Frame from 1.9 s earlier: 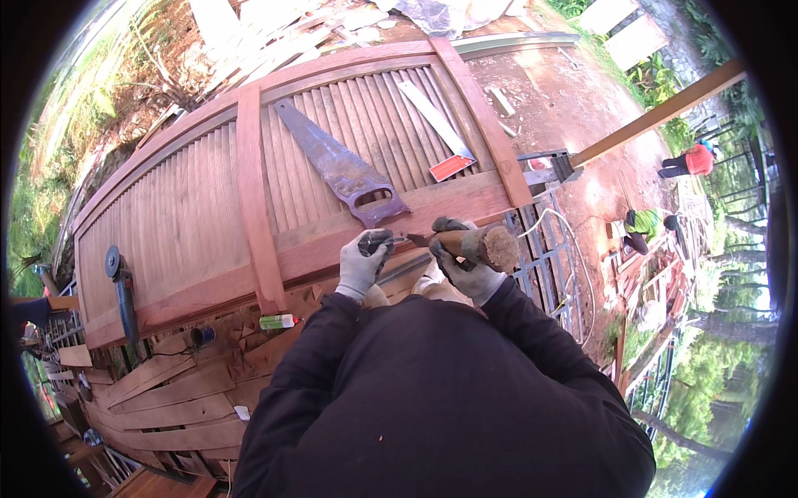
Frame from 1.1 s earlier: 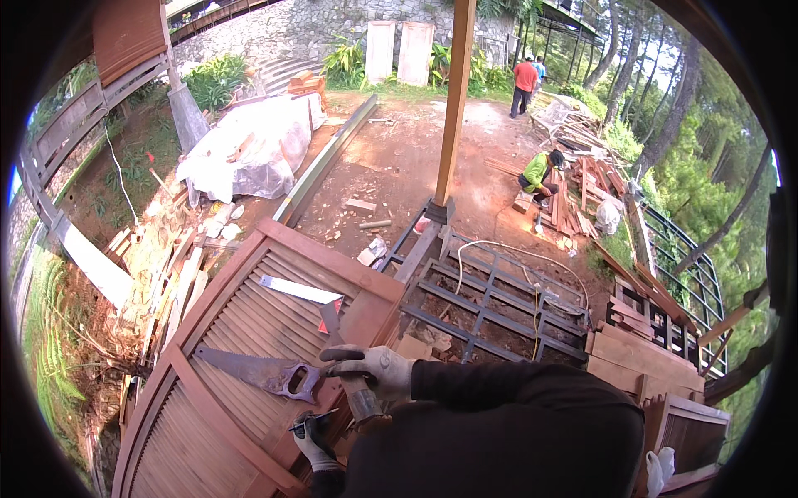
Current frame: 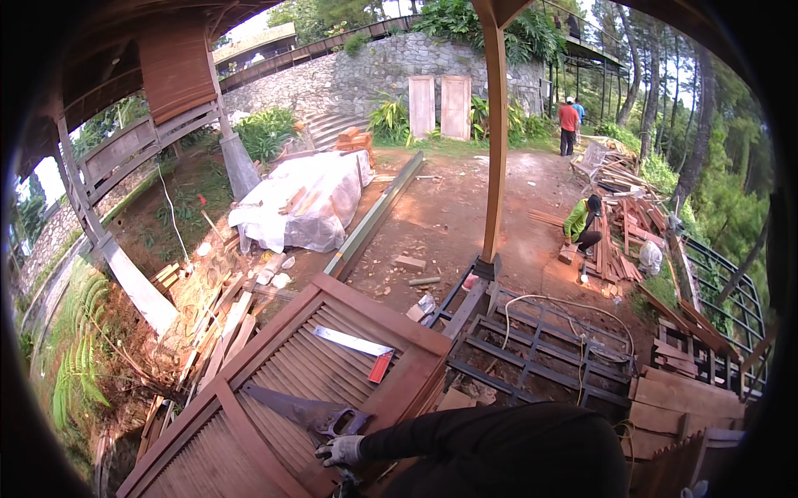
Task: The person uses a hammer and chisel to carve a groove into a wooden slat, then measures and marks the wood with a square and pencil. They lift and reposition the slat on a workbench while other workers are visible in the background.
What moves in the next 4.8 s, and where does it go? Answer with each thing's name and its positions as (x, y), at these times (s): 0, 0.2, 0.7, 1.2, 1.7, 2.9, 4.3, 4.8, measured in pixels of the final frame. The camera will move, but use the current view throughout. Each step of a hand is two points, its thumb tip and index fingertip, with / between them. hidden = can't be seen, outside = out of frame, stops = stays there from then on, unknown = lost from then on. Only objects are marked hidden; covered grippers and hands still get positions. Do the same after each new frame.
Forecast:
wooden-handled chisel: (329, 454) (323, 451) (313, 446) stops
black marking pen: hidden hidden hidden (332, 489) (442, 426) hidden (562, 367) (536, 360)
left hand: (347, 464)/(347, 464) (349, 463)/(348, 463) (352, 461)/(350, 463) (341, 482)/(337, 481) (412, 425)/(425, 417) (465, 408)/(462, 403) (386, 371)/(367, 372) (391, 365)/(383, 364)
right hand: (343, 468)/(325, 465) (340, 468)/(320, 464) (358, 457)/(339, 447) (430, 448)/(420, 439) (450, 447)/(435, 442) (577, 429)/(580, 430) (559, 372)/(560, 377) (529, 369)/(529, 372)

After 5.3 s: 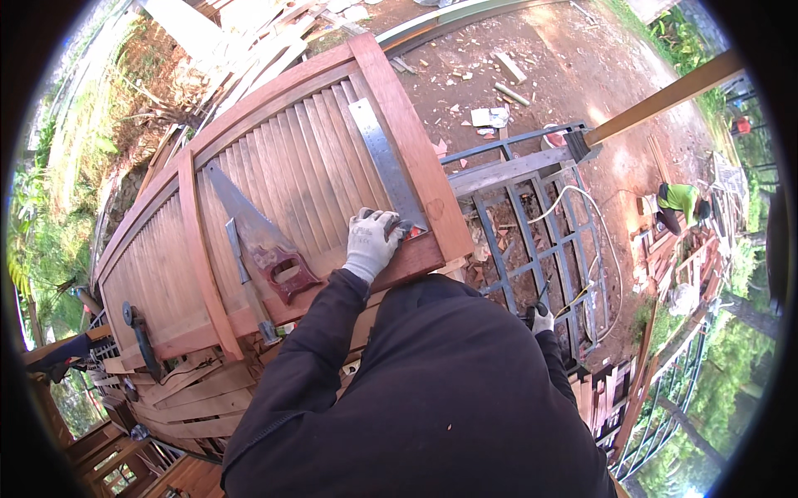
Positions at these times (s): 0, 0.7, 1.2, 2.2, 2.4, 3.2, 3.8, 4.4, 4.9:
steel try square with orange handle: (391, 172) (398, 172) (398, 174) (362, 154) (367, 163) (374, 165) stops
left hand: (399, 231)/(395, 219) (404, 231)/(398, 217) (406, 232)/(401, 217) (374, 216)/(369, 208) (375, 216)/(372, 206) (379, 213)/(376, 205) stops

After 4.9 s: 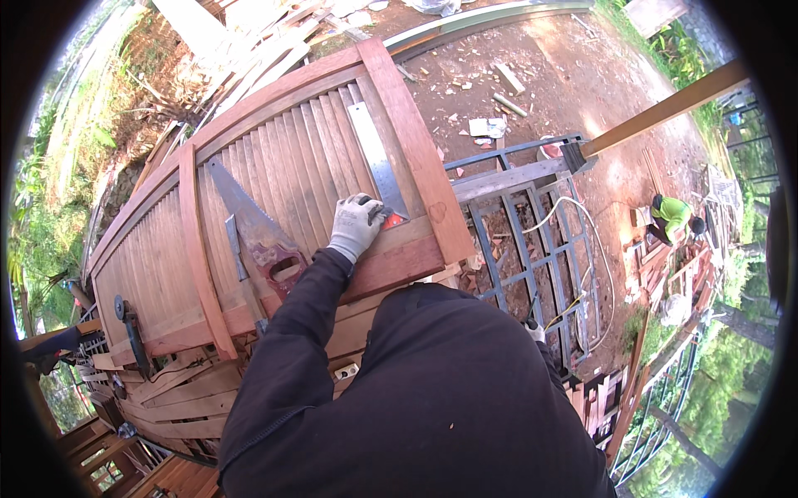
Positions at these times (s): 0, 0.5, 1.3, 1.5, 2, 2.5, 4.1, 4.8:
left hand: (382, 215)/(378, 207) (387, 219)/(375, 208) (371, 216)/(371, 210) (377, 214)/(378, 207) (386, 206)/(367, 196) (389, 205)/(371, 194) (388, 211)/(371, 199) (394, 204)/(380, 191)

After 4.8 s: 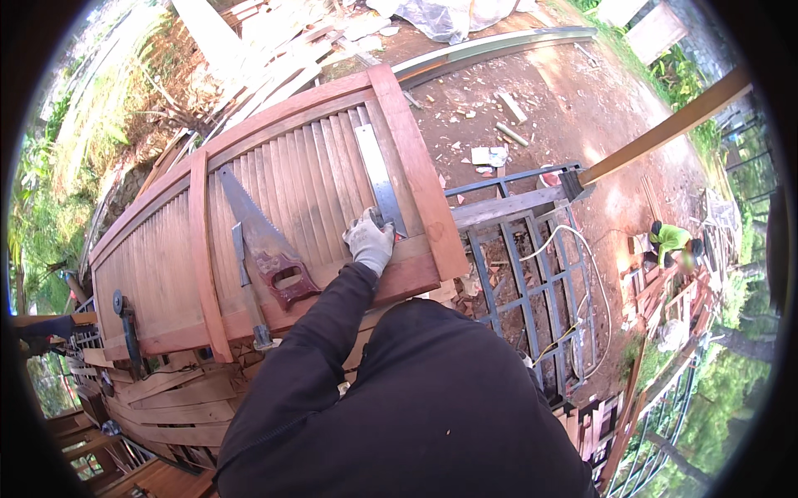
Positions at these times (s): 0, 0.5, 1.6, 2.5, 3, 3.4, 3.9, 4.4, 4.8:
steel try square with orange handle: (383, 187) (377, 189) (376, 189) (365, 186) (364, 188) (362, 200) (363, 190) (386, 187) (392, 196)
left hand: (389, 225)/(376, 212) (384, 226)/(370, 213) (385, 246)/(370, 226) (371, 243)/(361, 220) (373, 240)/(361, 220) (380, 235)/(361, 226) (381, 243)/(362, 218) (395, 237)/(380, 213) (404, 246)/(388, 223)
right hand: (507, 353)/(505, 352) (509, 345)/(508, 345) (505, 359)/(504, 359) (502, 353)/(501, 354) (487, 341)/(490, 342) (492, 332)/(492, 334) (500, 340)/(499, 341) (501, 351)/(499, 352) (502, 360)/(500, 359)

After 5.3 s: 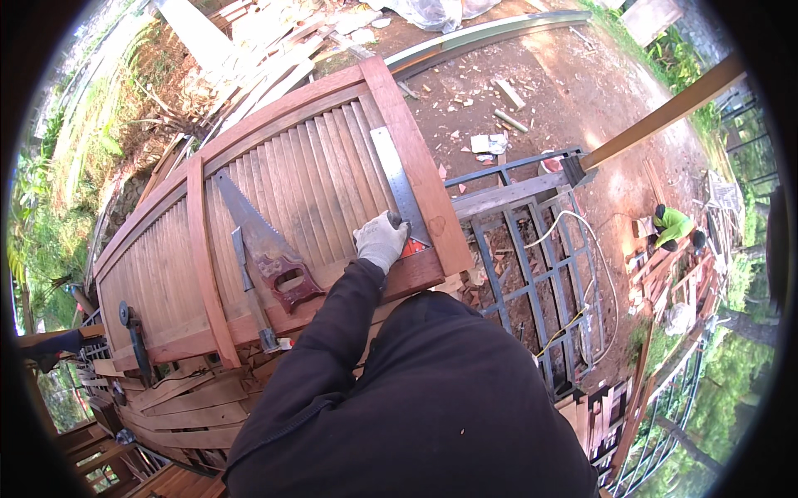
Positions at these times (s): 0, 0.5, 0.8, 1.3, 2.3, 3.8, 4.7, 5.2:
black marking pen: hidden hidden hidden hidden (511, 359) (525, 354) (525, 367) (551, 297)
steel try square with orange handle: (401, 193) (400, 190) (401, 191) (400, 190) (397, 192) (373, 183) stops
left hand: (407, 226)/(396, 224) (402, 221)/(395, 220) (402, 220)/(396, 220) (400, 220)/(395, 220) (396, 223)/(392, 219) (454, 170)/(440, 146) (435, 178)/(422, 146) (442, 187)/(427, 155)
right hand: (512, 352)/(512, 351) (512, 353)/(511, 352) (513, 353)/(513, 352) (510, 355)/(510, 355) (502, 359)/(500, 359) (517, 360)/(517, 355) (519, 370)/(519, 370) (544, 303)/(545, 299)

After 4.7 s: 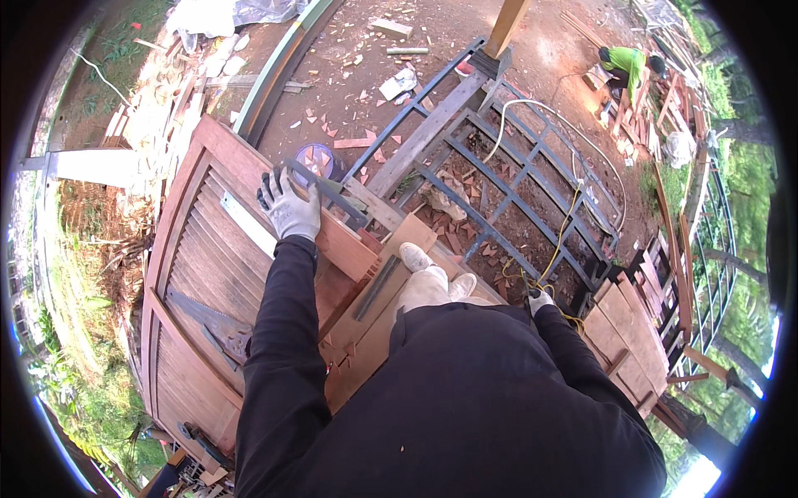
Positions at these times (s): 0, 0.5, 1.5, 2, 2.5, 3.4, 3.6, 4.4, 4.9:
black marking pen: (532, 289) (524, 205) (511, 139) (503, 110) (444, 101) (295, 102) (249, 118) (259, 118) (267, 99)
left hand: (312, 185)/(281, 166) (321, 190)/(290, 172) (307, 188)/(281, 169) (308, 195)/(266, 180) (308, 190)/(270, 176) (259, 163)/(220, 178) (263, 161)/(226, 176) (263, 151)/(232, 170) (262, 148)/(228, 170)
right hand: (527, 295)/(528, 295) (520, 216)/(520, 210) (544, 181)/(543, 183) (502, 117)/(498, 119) (511, 105)/(513, 105) (309, 96)/(299, 102) (265, 104)/(256, 110) (262, 108)/(259, 112) (270, 92)/(262, 102)

